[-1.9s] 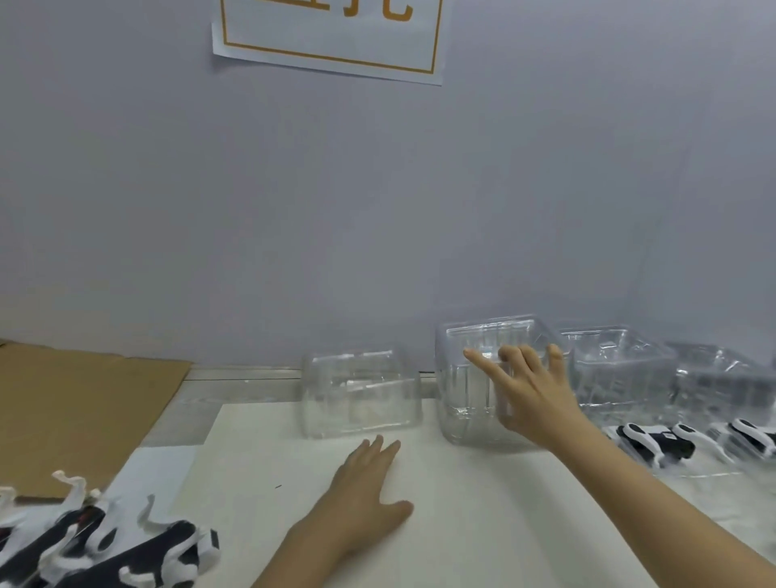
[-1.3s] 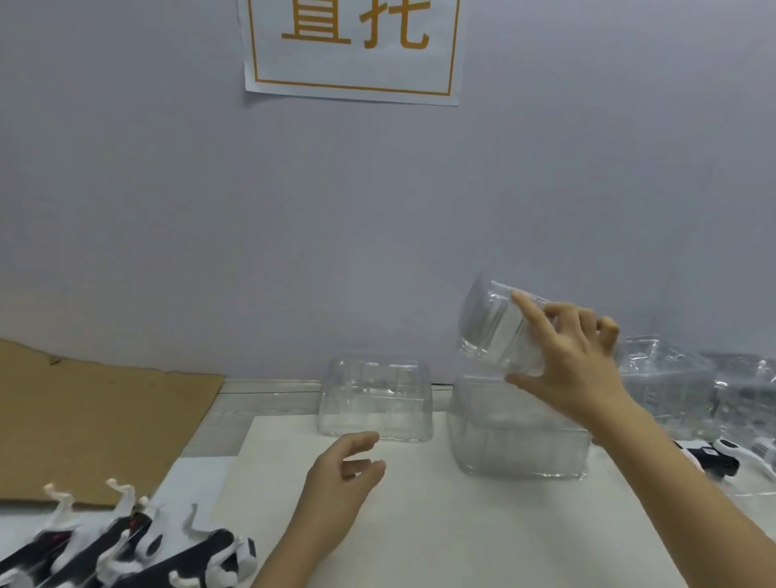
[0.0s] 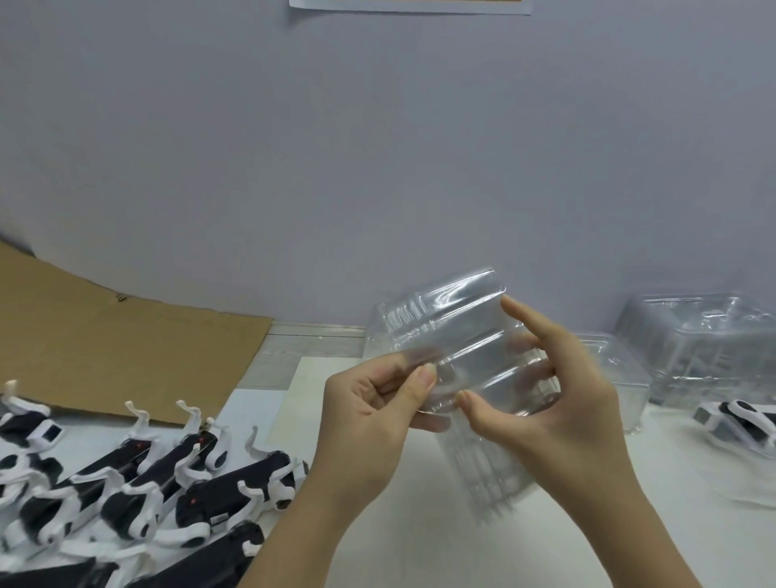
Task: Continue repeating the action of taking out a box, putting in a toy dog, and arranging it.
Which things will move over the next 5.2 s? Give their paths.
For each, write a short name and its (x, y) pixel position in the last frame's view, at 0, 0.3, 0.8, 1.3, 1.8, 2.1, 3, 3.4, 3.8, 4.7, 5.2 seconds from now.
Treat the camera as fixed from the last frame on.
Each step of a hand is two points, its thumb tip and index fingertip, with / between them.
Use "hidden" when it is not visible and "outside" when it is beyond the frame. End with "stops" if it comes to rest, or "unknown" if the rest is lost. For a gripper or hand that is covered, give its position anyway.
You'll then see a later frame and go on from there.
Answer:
stack of clear plastic trays: (467, 382) (466, 368) (469, 390) (456, 387) (330, 348) (414, 448) (425, 311) stops
clear plastic tray: hidden hidden hidden (557, 373) (540, 395) (599, 382) (643, 359) (624, 348) (536, 409) (449, 498) (449, 498)
left hand: (432, 373)/(448, 349) (431, 363)/(442, 353) (428, 368)/(444, 341) (408, 358)/(429, 345) (263, 365)/(274, 343) (335, 415)/(371, 408) (393, 295)/(407, 299) (440, 255)/(418, 290) (429, 357)/(437, 360) unknown
right hand: (461, 410)/(500, 295) (483, 390)/(539, 274) (448, 453)/(512, 295) (528, 395)/(605, 283) (524, 452)/(569, 342) (569, 410)/(659, 321) (628, 398)/(722, 305) (596, 403)/(689, 308) (597, 399)/(713, 298) unknown

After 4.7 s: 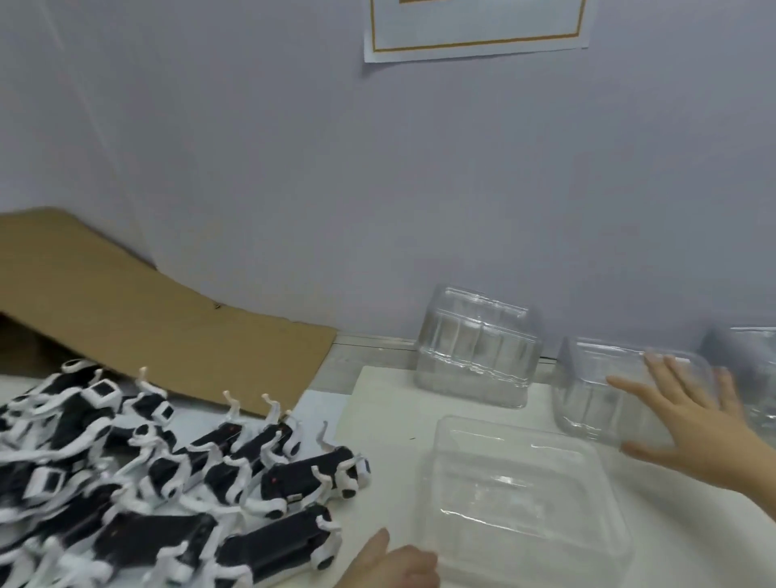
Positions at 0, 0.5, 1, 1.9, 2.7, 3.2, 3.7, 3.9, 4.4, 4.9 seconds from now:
clear plastic tray: (521, 503) (521, 503) (521, 503) (521, 503) (521, 503) (521, 503) (521, 503) (521, 503) (504, 522) (502, 511)
black and white toy dog: (194, 455) (194, 455) (285, 424) (514, 348) (506, 356) (463, 369) (489, 372) (528, 387) (499, 464) (501, 479)

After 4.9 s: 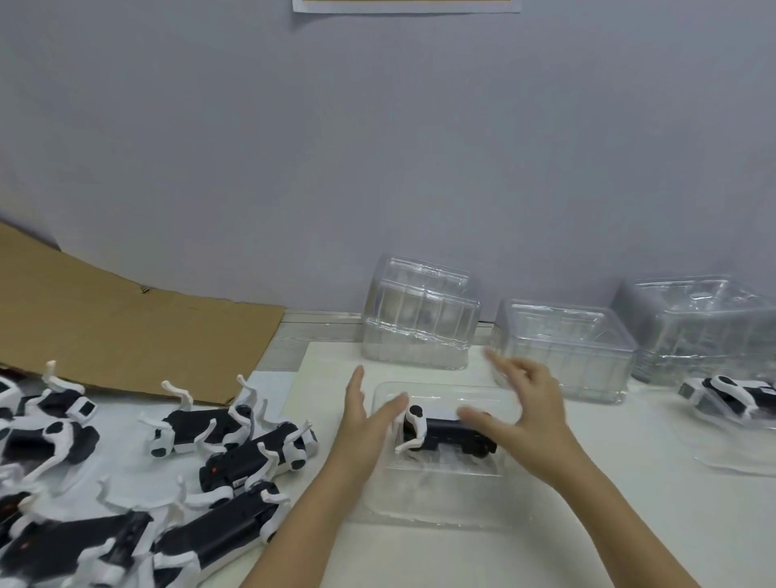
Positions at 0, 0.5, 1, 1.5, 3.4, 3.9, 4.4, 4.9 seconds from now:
clear plastic tray: (446, 461) (452, 385) (486, 380) (494, 427) hidden outside hidden hidden
black and white toy dog: (446, 434) (447, 372) (484, 375) (453, 391) hidden outside hidden hidden
left hand: (406, 391)/(366, 360) (421, 371)/(369, 311) (410, 365)/(411, 292) (475, 409)/(463, 385) unknown
right hand: (462, 402)/(481, 346) (489, 387)/(518, 315) (501, 382)/(447, 379) unknown

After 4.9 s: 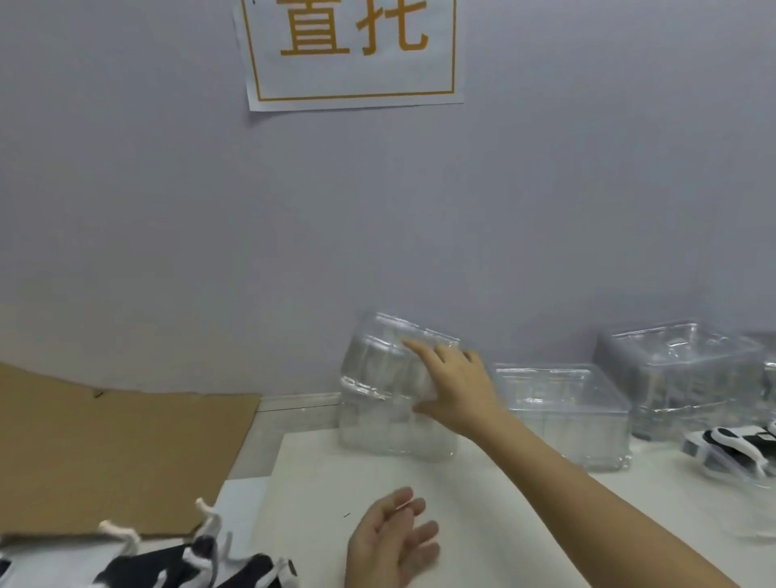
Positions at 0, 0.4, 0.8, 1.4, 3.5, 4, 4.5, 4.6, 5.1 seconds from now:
stack of clear plastic trays: (400, 387) (392, 409) (406, 425) (390, 434) hidden (388, 388) stops
clear plastic tray: hidden hidden hidden (476, 368) (431, 510) stops

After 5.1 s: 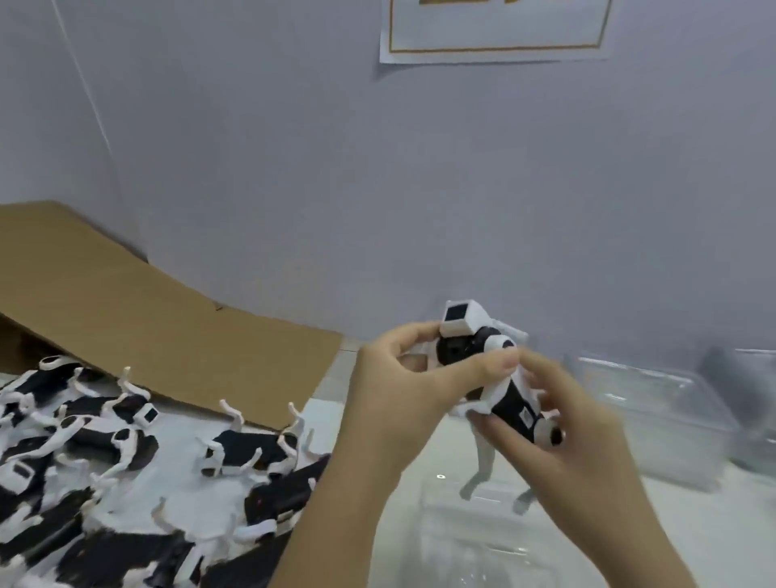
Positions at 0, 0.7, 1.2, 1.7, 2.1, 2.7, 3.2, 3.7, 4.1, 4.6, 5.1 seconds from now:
clear plastic tray: (491, 539) (491, 539) (491, 539) (491, 539) outside outside (507, 460) (537, 449) (551, 524) (515, 452) (519, 494)
black and white toy dog: hidden (525, 388) (448, 385) (543, 404) (527, 549) (528, 563) (508, 448) (531, 452) (510, 477) (510, 444) (524, 481)

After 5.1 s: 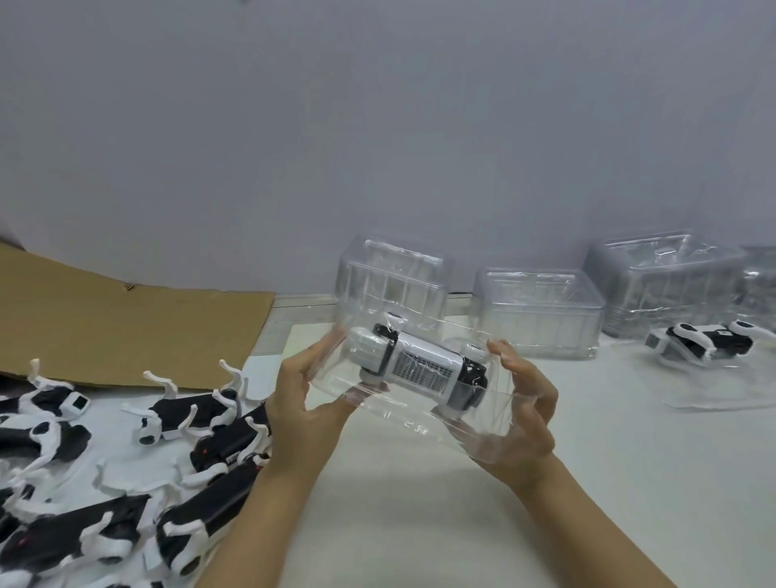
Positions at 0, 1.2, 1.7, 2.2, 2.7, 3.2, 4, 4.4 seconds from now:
stack of clear plastic trays: (538, 312) (538, 312) (538, 312) (538, 312) (531, 309) (490, 373) (451, 380) (446, 363)
clear plastic tray: (418, 378) hidden outside outside hidden hidden hidden hidden
black and white toy dog: (421, 366) hidden outside outside hidden hidden hidden hidden

